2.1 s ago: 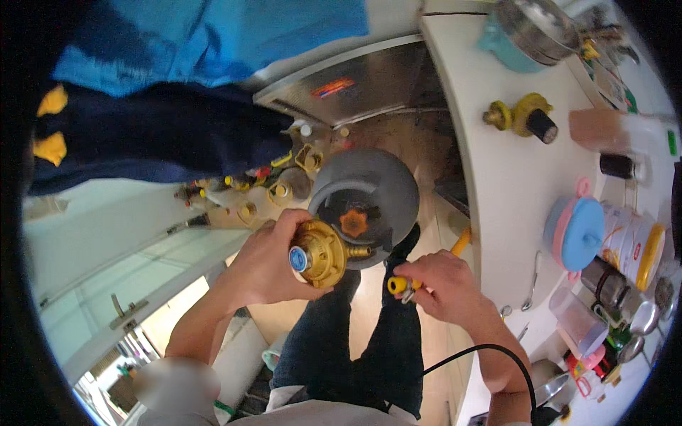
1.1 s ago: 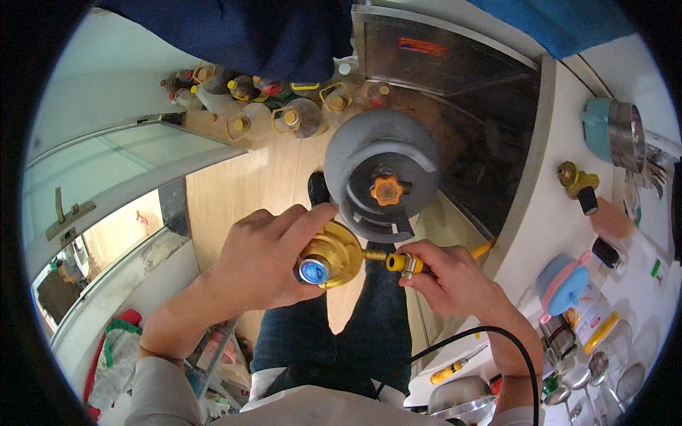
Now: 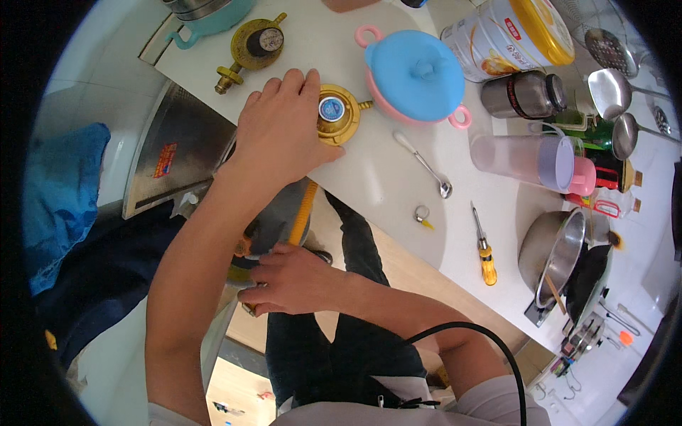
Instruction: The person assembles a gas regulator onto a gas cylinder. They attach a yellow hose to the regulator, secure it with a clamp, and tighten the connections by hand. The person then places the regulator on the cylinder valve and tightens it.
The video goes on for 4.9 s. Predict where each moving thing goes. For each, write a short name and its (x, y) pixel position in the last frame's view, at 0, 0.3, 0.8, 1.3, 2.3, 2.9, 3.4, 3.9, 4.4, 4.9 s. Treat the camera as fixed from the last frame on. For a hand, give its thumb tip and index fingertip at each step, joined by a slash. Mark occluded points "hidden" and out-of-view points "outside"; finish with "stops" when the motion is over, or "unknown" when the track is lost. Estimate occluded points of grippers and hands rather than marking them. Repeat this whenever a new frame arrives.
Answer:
gold gas regulator with blue label: (336, 115) (322, 113) stops
yellow gas hose: (298, 229) (301, 220) (276, 268) (331, 246) hidden hidden hidden (282, 193) (285, 196) (288, 198)
silver screw hose clamp: (249, 309) (248, 293) (267, 275) (324, 255) (395, 242) hidden hidden hidden (414, 192) (414, 192)
hose clamp with yellow wing key: (423, 216) (423, 216) (423, 216) (423, 216) (423, 216) (423, 216) (437, 229) (445, 236) (375, 223) (321, 224)
left hand: (323, 146)/(308, 76) (303, 143)/(280, 71) (268, 294)/(267, 258) (321, 272)/(333, 237) (367, 256)/(371, 249) (400, 218)/(426, 198) (411, 231)/(432, 218) (423, 237)/(442, 223) (355, 231)/(369, 211) (305, 235)/(319, 213)
right hand: (258, 316)/(244, 297) (256, 301)/(242, 280) (267, 290)/(259, 258) (338, 259)/(300, 225) (252, 280)/(240, 263) (232, 273)/(224, 256) (229, 273)/(221, 255) (224, 275)/(216, 258) (221, 275)/(214, 253) (232, 266)/(234, 254)

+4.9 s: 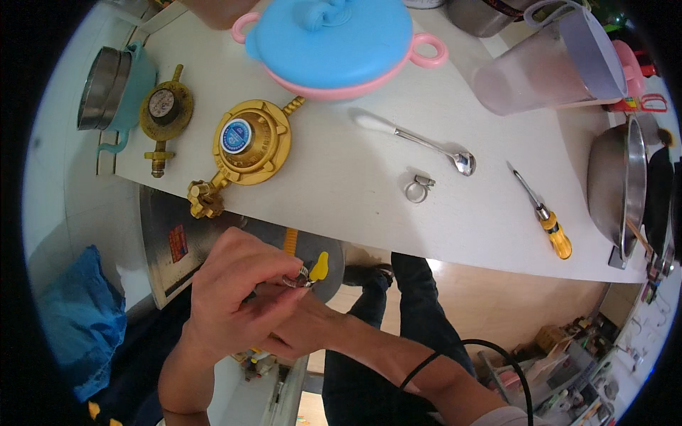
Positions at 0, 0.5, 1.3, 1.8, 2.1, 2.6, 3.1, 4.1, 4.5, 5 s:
yellow gas hose: (290, 244) (284, 226) (284, 232) (243, 352) (241, 352) (237, 355) (245, 334) (210, 318) (216, 313) (188, 263)
hose clamp with yellow wing key: (305, 277) (294, 264) (305, 269) (311, 255) (315, 253) (293, 257) (195, 298) (207, 325) (208, 323) (204, 318)
left hand: (298, 291)/(295, 266) (291, 295)/(282, 248) (296, 297)/(285, 255) (305, 279)/(300, 241) (306, 276)/(301, 239) (283, 276)/(275, 242) (202, 321)/(187, 287) (228, 346)/(208, 323) (229, 337)/(205, 319) (230, 336)/(198, 318)
right hand: (251, 336)/(251, 322) (254, 339)/(248, 320) (247, 340)/(242, 321) (238, 345)/(234, 327) (237, 344)/(231, 327) (234, 348)/(228, 334) (248, 345)/(228, 326) (218, 334)/(200, 316) (223, 327)/(206, 311) (214, 322)/(225, 303)

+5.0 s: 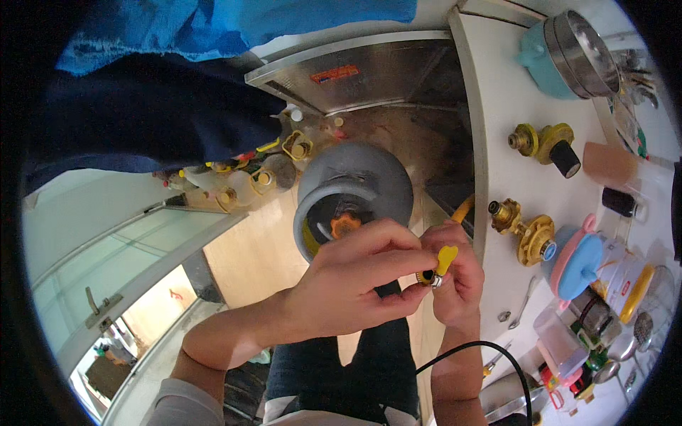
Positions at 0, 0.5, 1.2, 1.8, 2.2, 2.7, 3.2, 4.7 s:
yellow gas hose: (460, 214) (454, 212) (429, 266) (425, 274) (428, 274) (418, 279) (411, 282) (420, 289)
hose clamp with yellow wing key: (437, 272) (435, 268) (411, 260) (412, 278) (418, 284) (411, 290) (408, 292) (418, 296)
left hand: (418, 293)/(432, 263) (416, 288)/(431, 258) (396, 286)/(411, 250) (392, 291)/(405, 270) (394, 291)/(413, 269) (390, 303)/(394, 280) (386, 303)/(390, 278) (433, 281)/(445, 211)
right hand: (434, 280)/(422, 255) (430, 273)/(422, 253) (411, 275)/(420, 254) (396, 288)/(408, 259) (400, 292)/(412, 260) (402, 287)/(413, 273) (394, 291)/(399, 266) (413, 293)/(410, 271)

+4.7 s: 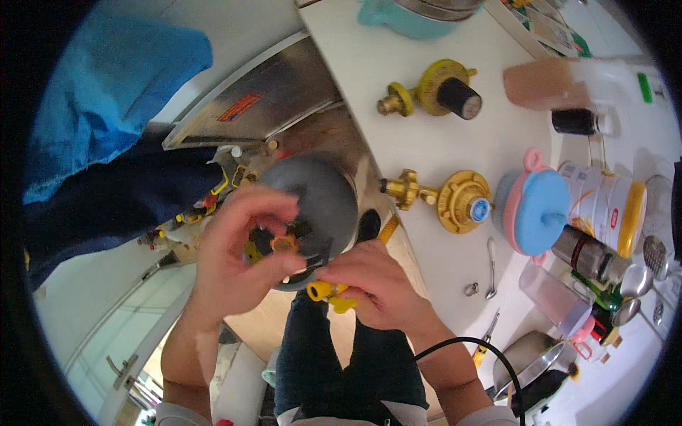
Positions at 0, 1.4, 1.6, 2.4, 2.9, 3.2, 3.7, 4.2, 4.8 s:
gold gas regulator with blue label: (461, 201) (241, 318) (244, 321) (262, 331) (264, 336) (265, 336) (269, 338) (278, 339) (272, 322)
yellow gas hose: (337, 289) (324, 296) (320, 304) (319, 322) (319, 325) (322, 324) (331, 325) (339, 323) (340, 323)
hose clamp with yellow wing key: (337, 296) (324, 304) (319, 311) (316, 326) (315, 331) (317, 329) (327, 331) (336, 329) (338, 329)
left hand: (322, 281)/(308, 211) (262, 351)/(225, 281) (265, 354)/(229, 288) (262, 349)/(239, 305) (259, 341)/(244, 309) (260, 330)/(251, 307) (261, 332)/(256, 306) (272, 336)/(263, 305) (262, 317)/(264, 325)
right hand: (335, 293)/(315, 275) (322, 305)/(303, 290) (328, 310)/(303, 298) (317, 333)/(313, 312) (316, 329)/(312, 315) (316, 329)/(317, 313) (328, 334)/(319, 316) (337, 331)/(323, 313) (335, 337)/(321, 311)

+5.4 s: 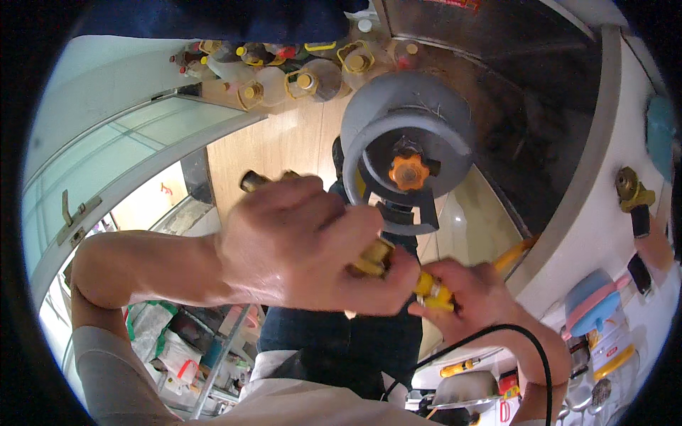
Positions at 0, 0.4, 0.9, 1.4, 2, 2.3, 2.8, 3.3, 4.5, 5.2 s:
gold gas regulator with blue label: (370, 259) (341, 260) (360, 292) (357, 300) (377, 301) (371, 289) (379, 276) (382, 288) (394, 286) (374, 320)
yellow gas hose: (442, 296) (425, 280) (435, 295) (419, 311) (441, 300) (436, 290) (436, 277) (431, 288) (435, 279) (526, 242)
hose clamp with yellow wing key: (433, 295) (410, 282) (421, 297) (411, 305) (424, 298) (420, 291) (424, 278) (423, 290) (437, 288) (430, 300)
left hand: (355, 245)/(386, 259) (326, 258)/(353, 241) (337, 274)/(365, 248) (332, 335)/(357, 264) (365, 328)/(380, 264) (359, 284)/(380, 265) (356, 273)/(390, 251) (358, 281)/(391, 247) (372, 302)/(395, 256) (414, 320)/(430, 278)
right hand: (409, 315)/(420, 275) (416, 300)/(425, 261) (413, 317)/(432, 285) (409, 322)/(433, 302) (430, 294)/(442, 286) (427, 294)/(436, 284) (416, 290)/(428, 268) (422, 291)/(430, 279) (426, 287)/(436, 276) (445, 283)/(447, 276)

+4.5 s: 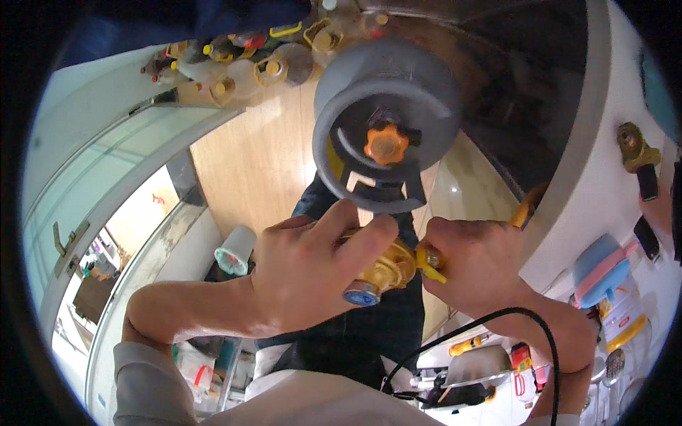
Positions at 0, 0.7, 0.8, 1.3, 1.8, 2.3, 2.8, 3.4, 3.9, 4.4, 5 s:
gold gas regulator with blue label: (384, 269) (366, 308) (372, 300) (385, 294) (388, 296) (389, 295) (386, 291) (384, 288) (384, 288) (384, 288) (390, 294)
yellow gas hose: (428, 257) (523, 208) (528, 212) (480, 249) (471, 254) (470, 248) (467, 245) (467, 244) (466, 242) (467, 243) (471, 247)
hose clamp with yellow wing key: (432, 265) (425, 281) (425, 277) (428, 284) (428, 285) (432, 286) (427, 281) stops
left hand: (363, 289)/(379, 237) (408, 306)/(423, 256) (421, 296)/(436, 256) (413, 293)/(431, 259) (424, 274)/(430, 266) (428, 275)/(427, 265) (424, 267)/(425, 258) (418, 266)/(425, 253) (418, 264)/(424, 252) (420, 265)/(426, 254) (426, 269)/(433, 259)
right hand: (420, 265)/(429, 253) (439, 260)/(441, 253) (446, 254)/(441, 244) (429, 299)/(443, 299) (431, 298)/(436, 297) (429, 297)/(438, 302) (424, 288)/(435, 293) (428, 286)/(432, 294) (428, 285)/(431, 297) (433, 285)/(415, 294) (428, 289)/(441, 298)

